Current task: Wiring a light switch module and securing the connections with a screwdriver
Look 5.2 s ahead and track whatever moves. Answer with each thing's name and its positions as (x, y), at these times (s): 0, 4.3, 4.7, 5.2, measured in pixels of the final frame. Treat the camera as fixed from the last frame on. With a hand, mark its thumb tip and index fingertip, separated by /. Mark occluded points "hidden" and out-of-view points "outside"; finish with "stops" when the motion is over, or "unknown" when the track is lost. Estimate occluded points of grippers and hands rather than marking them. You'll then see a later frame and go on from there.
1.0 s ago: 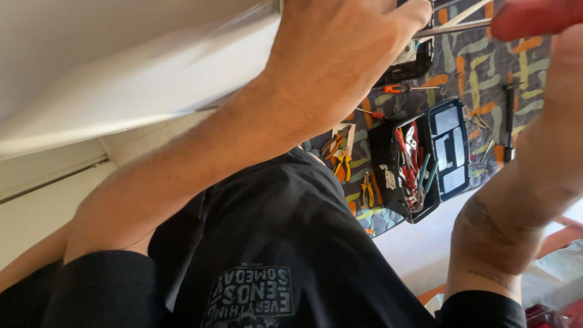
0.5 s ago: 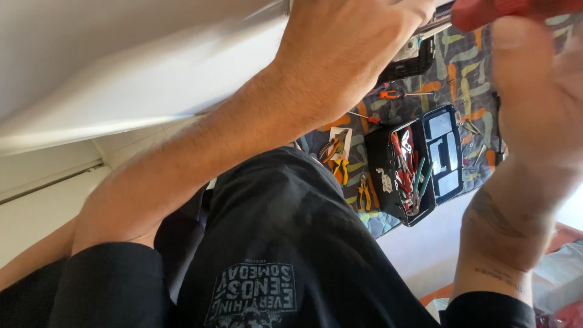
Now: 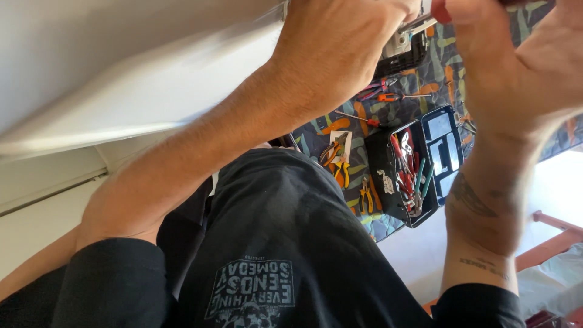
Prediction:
red-handled screwdriver: (441, 11) (487, 20) (488, 14) (476, 5)
left hand: (379, 25)/(397, 24) (387, 56)/(407, 11) (390, 74)/outside (377, 79)/(412, 14)
right hand: (487, 25)/(465, 16) (453, 50)/(504, 7) (459, 39)/(499, 0) (462, 49)/outside

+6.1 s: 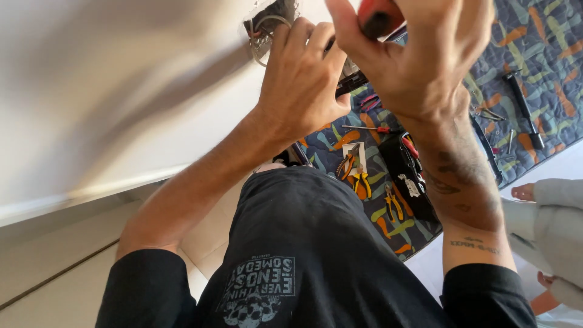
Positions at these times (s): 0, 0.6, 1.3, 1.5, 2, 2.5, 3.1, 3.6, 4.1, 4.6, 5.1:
red-handled screwdriver: (379, 20) (407, 69) (404, 66) (401, 66) (404, 66) (393, 71) (416, 73) (402, 83) (390, 83) (408, 75) (405, 86)
black light switch module: (344, 68) (351, 72) (349, 82) (355, 81) (350, 74) (352, 74) (344, 77) (335, 86) (333, 91) (344, 79) (347, 74)
long white cable: hidden hidden hidden hidden hidden hidden (370, 63) (369, 65) (362, 69) (366, 73) (438, 20)
left hand: (341, 95)/(340, 41) (342, 108)/(365, 39) (362, 82)/(360, 56) (356, 69)/(347, 70) (333, 67)/(327, 50) (347, 66)/(344, 57) (349, 98)/(338, 75) (334, 108)/(326, 96) (337, 108)/(327, 98) (361, 128)/(335, 92) (350, 90)/(336, 92)
right hand: (349, 7)/outside (383, 65)/(382, 56) (373, 63)/(382, 60) (373, 59)/(383, 57) (382, 58)/(387, 61) (373, 66)/(378, 66) (391, 68)/(398, 68) (380, 72)/(396, 69) (370, 75)/(389, 72) (375, 71)/(390, 69) (370, 77)/(379, 72)

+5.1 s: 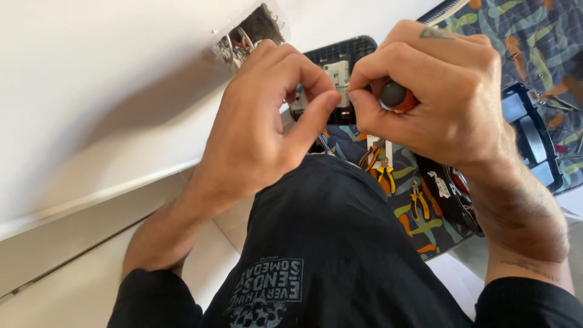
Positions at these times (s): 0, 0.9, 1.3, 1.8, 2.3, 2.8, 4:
red-handled screwdriver: (398, 97) (388, 108) (386, 95) (384, 101) (381, 103) (373, 108) (362, 134)
black light switch module: (330, 82) (323, 83) (311, 83) (320, 76) (318, 80) (314, 85) (316, 109)
long white cable: (442, 14) (399, 25) (374, 45) (374, 47) (383, 47) (386, 42) (357, 34)
left hand: (333, 101)/(317, 104) (329, 108)/(318, 110) (322, 103)/(318, 96) (327, 99)/(326, 107) (325, 100)/(330, 120) (304, 112)/(305, 106) (329, 152)/(311, 92)
right hand: (358, 84)/(366, 81) (354, 92)/(361, 93) (353, 90)/(355, 91) (351, 87)/(357, 91) (345, 93)/(351, 92) (339, 96)/(347, 93) (343, 118)/(358, 115)

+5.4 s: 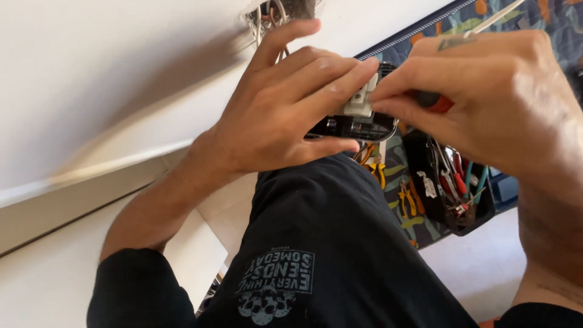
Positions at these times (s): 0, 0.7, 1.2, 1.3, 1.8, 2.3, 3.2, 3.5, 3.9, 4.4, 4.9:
red-handled screwdriver: (435, 101) (482, 107) (465, 81) (462, 76) (445, 49) (422, 50) (451, 37) (434, 44) (429, 44) (459, 57) (486, 91)
long white cable: (492, 20) (406, 62) stops
left hand: (347, 154)/(366, 68) (339, 142)/(356, 69) (342, 132)/(354, 66) (345, 133)/(354, 64) (342, 136)/(359, 66) (351, 135)/(359, 64) (352, 138)/(366, 67) (349, 146)/(366, 70) (349, 146)/(366, 58) (348, 140)/(353, 79) (344, 149)/(352, 80)
right hand: (380, 101)/(389, 87) (469, 108)/(489, 102) unknown

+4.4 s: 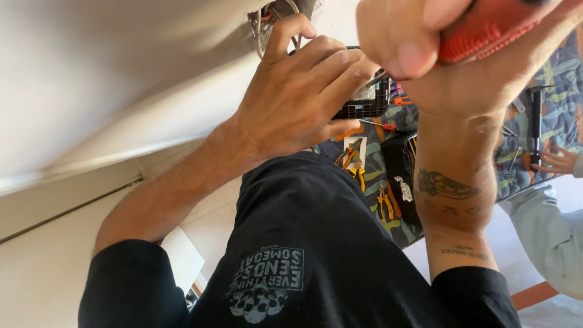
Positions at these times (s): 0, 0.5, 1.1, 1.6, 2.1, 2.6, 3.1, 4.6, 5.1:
red-handled screwdriver: (465, 41) (482, 77) (436, 75) (412, 77) (413, 81) (406, 78) (405, 75) (389, 86) (398, 81)
black light switch module: (363, 89) (361, 86) (360, 85) (346, 83) (343, 74) (350, 76) (343, 76) (320, 79) (336, 83)
long white cable: (411, 53) (411, 53) (396, 77) (471, 31) (460, 29) (453, 29) (457, 29) (446, 38) (459, 32)
short white wire: hidden hidden hidden hidden hidden hidden hidden (245, 60) (309, 67)
left hand: (354, 129)/(365, 66) (351, 137)/(366, 65) (348, 132)/(352, 85) (341, 128)/(339, 82) (330, 98)/(329, 86) (321, 76)/(314, 95) (324, 82)/(316, 78) (235, 71)/(223, 46) (304, 63)/(303, 58)
right hand: outside/(442, 58) (416, 77)/(440, 57) (387, 96)/(407, 71) (373, 87)/(395, 73) (372, 81)/(394, 74) (367, 80)/(385, 73) (362, 74)/(383, 67) (353, 79)/(367, 66) (368, 68)/(358, 52)

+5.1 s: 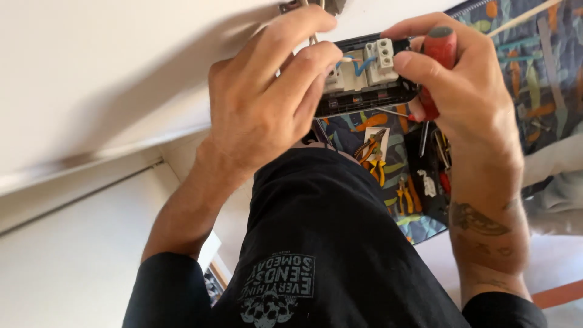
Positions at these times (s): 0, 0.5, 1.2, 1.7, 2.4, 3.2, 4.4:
red-handled screwdriver: (435, 75) (467, 96) (463, 100) (469, 89) (468, 85) (428, 74) (420, 65)
black light switch module: (364, 75) (430, 67) (434, 82) (436, 78) (436, 78) (397, 84) (331, 68)
long white cable: (515, 21) hidden hidden hidden hidden hidden (495, 2)
short white wire: (339, 59) hidden hidden hidden hidden hidden (314, 34)
left hand: (333, 55)/(334, 50) (412, 62)/(414, 61) (403, 69)/(422, 49) (388, 65)/(411, 49) (391, 37)/(375, 68) (349, 52)/(343, 77) (319, 88)/(317, 92)
right hand: (401, 60)/(391, 41) (455, 44)/(456, 46) (453, 53)/(452, 65) (482, 44)/(456, 67) (445, 50)/(435, 67) (391, 40)/(391, 30) (382, 50)/(390, 26)

